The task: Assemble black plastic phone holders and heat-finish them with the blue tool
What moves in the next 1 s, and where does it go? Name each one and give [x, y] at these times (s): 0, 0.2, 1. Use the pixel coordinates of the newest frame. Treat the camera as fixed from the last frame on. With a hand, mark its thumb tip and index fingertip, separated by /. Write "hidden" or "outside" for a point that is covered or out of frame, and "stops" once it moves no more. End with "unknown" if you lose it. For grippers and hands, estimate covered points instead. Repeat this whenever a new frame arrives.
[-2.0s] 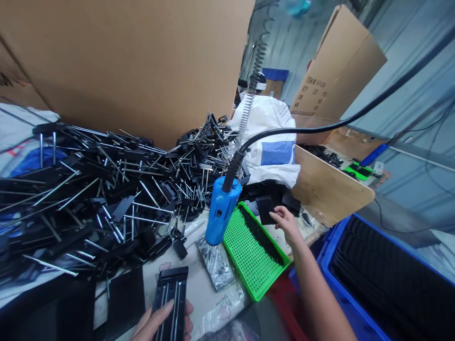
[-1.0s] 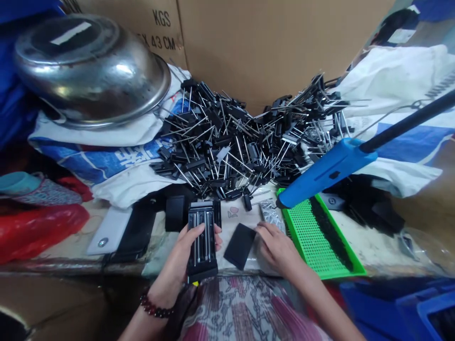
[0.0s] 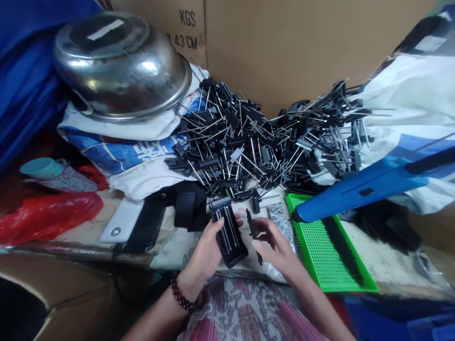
black phone holder body with metal rods: [228, 232] [234, 235] [196, 235]
black ribbed plastic plate: [254, 237] [263, 233] [247, 230]
left hand: [225, 217]/[232, 214] [227, 213]/[242, 213] [186, 219]/[206, 218]
right hand: [255, 238]/[252, 223] [269, 224]/[253, 217] [250, 223]/[243, 219]

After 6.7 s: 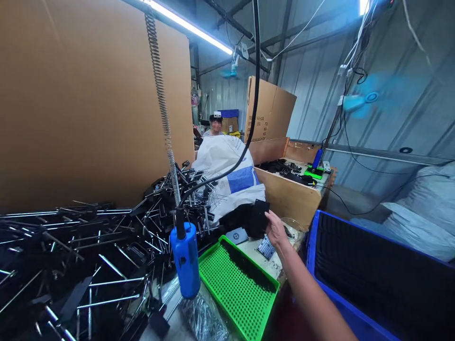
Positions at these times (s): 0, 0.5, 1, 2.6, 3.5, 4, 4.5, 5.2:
black plastic cover plate with round logo: [260, 214] [265, 220] hidden hidden hidden hidden [191, 334] outside

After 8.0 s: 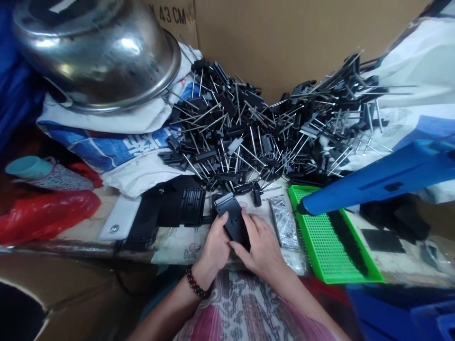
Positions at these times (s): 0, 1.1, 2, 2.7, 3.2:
black phone holder body with metal rods: [232, 221] [235, 229] [247, 232] [250, 247] [254, 232]
black plastic cover plate with round logo: [235, 225] [236, 233] [251, 231] [256, 247] [256, 229]
left hand: [228, 211]/[235, 207] [234, 217]/[235, 208] [240, 225]/[238, 216] [250, 249]/[246, 253] [243, 234]/[242, 226]
right hand: [234, 240]/[242, 211] [245, 232]/[245, 221] [256, 240]/[263, 248] [256, 251]/[260, 256] [264, 239]/[263, 241]

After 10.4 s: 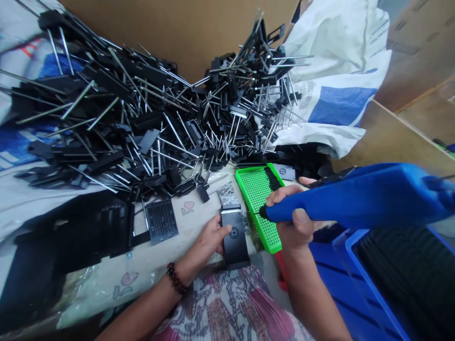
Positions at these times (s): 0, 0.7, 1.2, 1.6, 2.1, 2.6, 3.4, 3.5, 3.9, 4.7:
blue corded electric tool: [355, 200] [299, 192] [302, 194] [301, 192] [299, 191] [298, 191] [312, 181] [306, 181] [288, 192] [286, 196]
left hand: [237, 224]/[233, 222] [236, 223]/[231, 222] [236, 223]/[232, 222] [236, 224]/[232, 222] [236, 223]/[233, 221] [235, 223]/[233, 222] [229, 226]/[224, 210] [229, 229]/[229, 217] [227, 226]/[229, 229] [226, 226]/[229, 230]
right hand: [295, 207]/[302, 181] [262, 202]/[270, 183] [263, 204]/[271, 183] [263, 202]/[271, 181] [261, 206]/[268, 181] [260, 205]/[267, 181] [270, 201]/[271, 176] [269, 204]/[267, 178] [257, 213]/[257, 189] [252, 217]/[254, 190]

